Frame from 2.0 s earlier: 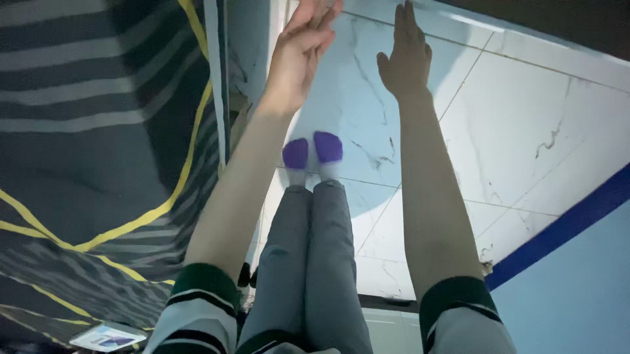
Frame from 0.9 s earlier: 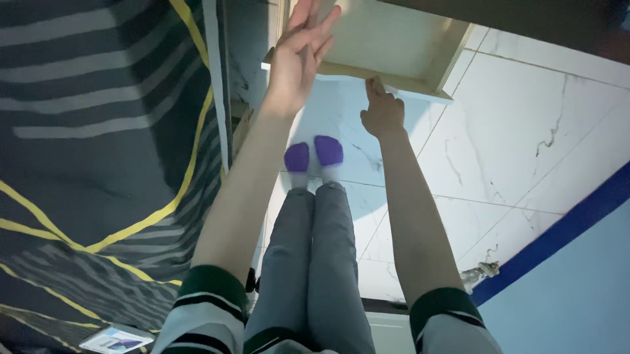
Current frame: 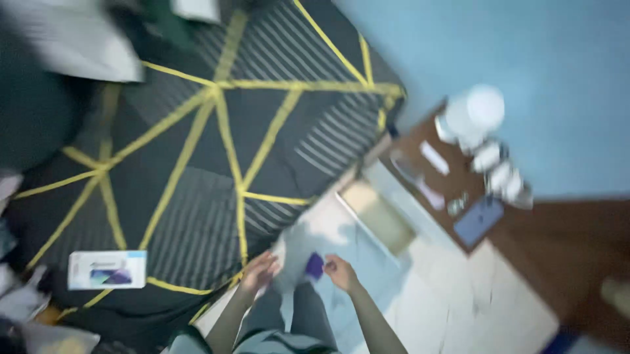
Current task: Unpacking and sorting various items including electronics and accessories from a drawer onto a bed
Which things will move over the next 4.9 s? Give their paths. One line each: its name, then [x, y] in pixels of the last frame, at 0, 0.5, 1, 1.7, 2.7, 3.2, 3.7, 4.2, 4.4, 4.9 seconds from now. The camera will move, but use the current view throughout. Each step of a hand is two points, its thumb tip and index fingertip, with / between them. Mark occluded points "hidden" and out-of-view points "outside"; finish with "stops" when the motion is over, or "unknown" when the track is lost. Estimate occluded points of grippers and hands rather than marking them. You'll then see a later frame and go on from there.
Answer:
left hand: [270, 254]/[274, 243] outside outside outside outside outside outside outside outside outside
right hand: [322, 267]/[324, 256] [251, 306]/[250, 293] outside/[182, 353] outside/[55, 327] outside outside outside outside outside outside

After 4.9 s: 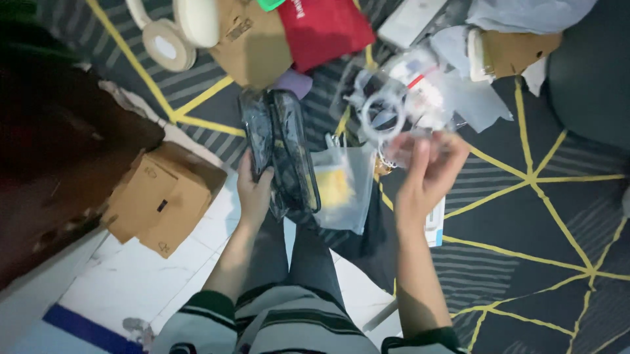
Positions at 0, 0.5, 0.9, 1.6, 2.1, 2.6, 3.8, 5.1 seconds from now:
clear zip pouch with black trim: [280, 155] [282, 159] [281, 158] [295, 151] [295, 147] [295, 144] [285, 156] [283, 137]
clear phone case with white ring: [382, 110] [294, 167] [281, 167] hidden hidden hidden hidden hidden
frosted pale blue phone case: [450, 49] [450, 49] [450, 49] [443, 59] [446, 53] [474, 53] [283, 173] [285, 142]
white phone case: [411, 18] [411, 18] [411, 18] [411, 18] [411, 18] [411, 18] [411, 18] [425, 3]
left hand: [270, 170]/[257, 148] [272, 172]/[260, 146] [267, 171]/[260, 146] [278, 170]/[272, 146] [279, 168]/[270, 143] [279, 163]/[269, 139] [271, 168]/[264, 141] [267, 160]/[261, 137]
right hand: [422, 143]/[434, 137] [299, 155]/[308, 130] [283, 146]/[285, 128] [418, 71]/[428, 54] [435, 76]/[454, 65] [474, 74]/[492, 65] [285, 141]/[294, 138] [411, 25]/[438, 25]

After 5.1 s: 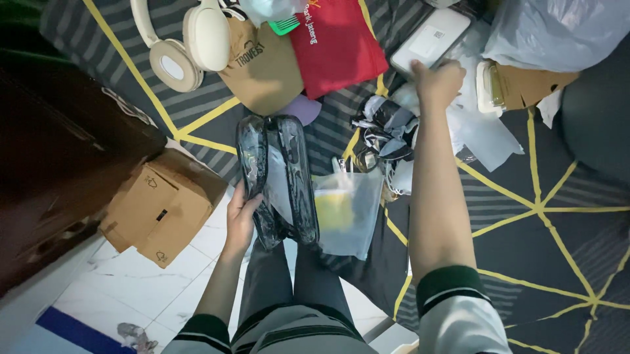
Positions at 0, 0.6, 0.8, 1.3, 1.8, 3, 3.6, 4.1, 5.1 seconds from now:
clear zip pouch with black trim: [277, 180] [277, 183] [276, 188] [274, 192] [269, 195] [274, 188] [273, 188] [270, 188] [267, 184]
white phone case: [430, 42] [424, 65] [387, 114] [282, 199] [265, 202] [274, 188] [273, 189] [269, 189] hidden
black phone case with white ring: hidden hidden [424, 55] [424, 55] [424, 55] [442, 52] [437, 60] [316, 176] [251, 201]
left hand: [259, 198]/[254, 173] [259, 199]/[252, 174] [258, 203]/[251, 180] [259, 208]/[246, 182] [252, 211]/[238, 187] [256, 207]/[248, 181] [256, 206]/[247, 181] [256, 204]/[242, 178] [251, 202]/[237, 177]
right hand: [415, 63]/[442, 65] [426, 95]/[432, 95] [388, 157]/[399, 151] [291, 239]/[304, 232] [276, 229]/[277, 210] [426, 87]/[435, 75] [444, 74]/[452, 68] [359, 153]/[366, 143] [267, 197]/[262, 182]

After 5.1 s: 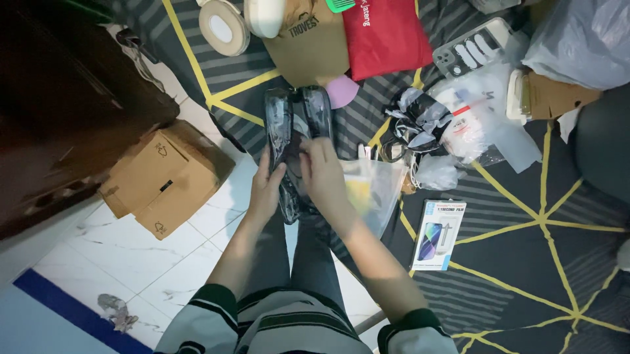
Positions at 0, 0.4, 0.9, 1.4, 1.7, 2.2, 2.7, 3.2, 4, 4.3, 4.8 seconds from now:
clear zip pouch with black trim: [299, 149] [297, 151] [298, 150] [297, 146] [298, 144] [297, 143] [298, 138] [291, 128] [350, 113] [355, 112] [353, 106]
clear phone case with white stripes: [472, 49] [472, 49] [477, 41] [485, 30] [480, 55] [332, 148] [295, 153] [303, 134] hidden hidden hidden
stack of cream phone cases: [519, 95] [519, 95] [519, 95] [519, 95] [519, 95] [519, 95] [519, 95] [519, 95] [519, 95] [536, 40] [546, 37]
left hand: [283, 165]/[271, 139] [281, 164]/[270, 139] [279, 164]/[269, 139] [279, 161]/[271, 135] [278, 158]/[268, 134] [281, 154]/[271, 128] [282, 149]/[271, 125] [283, 143]/[272, 122] [328, 117]/[322, 97] [336, 109]/[330, 91] [334, 105]/[332, 86]
right hand: [304, 159]/[304, 142] [299, 160]/[296, 147] [440, 83]/[452, 65] [471, 61]/[478, 51] [531, 72]/[531, 67] [369, 134]/[374, 118] [296, 125]/[299, 112] [297, 138]/[299, 127] [504, 90]/[515, 87] [491, 95]/[503, 75] [485, 91]/[501, 69]

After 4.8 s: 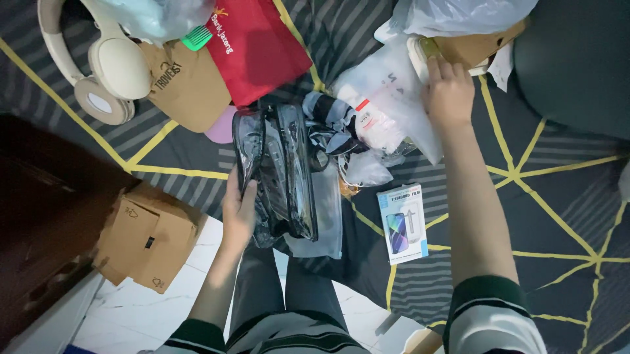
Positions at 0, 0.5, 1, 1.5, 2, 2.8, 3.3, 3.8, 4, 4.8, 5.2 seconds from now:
clear zip pouch with black trim: [276, 172] [285, 172] [286, 181] [285, 182] [290, 183] [295, 183] [281, 185] [293, 187] [287, 191] [300, 191] [303, 200]
stack of cream phone cases: [433, 59] [493, 122] [265, 239] [262, 215] [265, 221] [275, 199] [268, 199] [281, 208] [275, 222] [281, 213] [287, 222]
left hand: [252, 182]/[243, 161] [261, 182]/[251, 163] [264, 192]/[253, 186] [255, 193]/[250, 191] [257, 187]/[256, 184] [268, 208]/[256, 195] [264, 194]/[240, 169] [280, 168]/[272, 169] [276, 167]/[266, 174] [281, 163]/[258, 141] [289, 164]/[275, 146]
right hand: [426, 87]/[432, 60] [508, 111]/[525, 101] [296, 175]/[308, 159] [266, 165]/[277, 149] [270, 161]/[278, 146] [273, 179]/[281, 158] [266, 169]/[273, 157] [281, 181]/[282, 175] [282, 176]/[281, 171] [290, 123]/[306, 126] [292, 137]/[305, 135]

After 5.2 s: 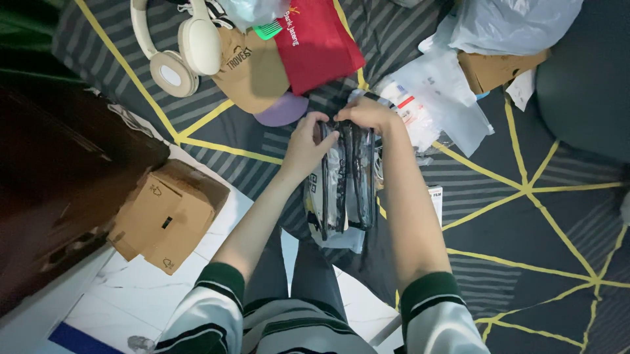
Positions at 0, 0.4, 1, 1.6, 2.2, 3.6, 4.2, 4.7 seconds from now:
clear zip pouch with black trim: [341, 175] [339, 178] [340, 180] [355, 177] [345, 178] [343, 181] [327, 185] [306, 190]
stack of cream phone cases: [333, 181] [330, 184] [335, 185] [362, 190] [355, 187] [355, 189] [328, 196] [317, 200]
left hand: [337, 135]/[326, 119] [323, 131]/[315, 121] [306, 135]/[298, 127] [303, 179]/[302, 176] [294, 180]/[297, 161] [295, 192]/[291, 181] [269, 196]/[268, 185] [329, 193]/[325, 169]
right hand: [337, 118]/[346, 121] [328, 116]/[332, 110] [328, 135]/[330, 131] [308, 167]/[309, 160] [305, 184]/[296, 175] [298, 189]/[300, 181] [384, 176]/[395, 172] [346, 187]/[359, 182]

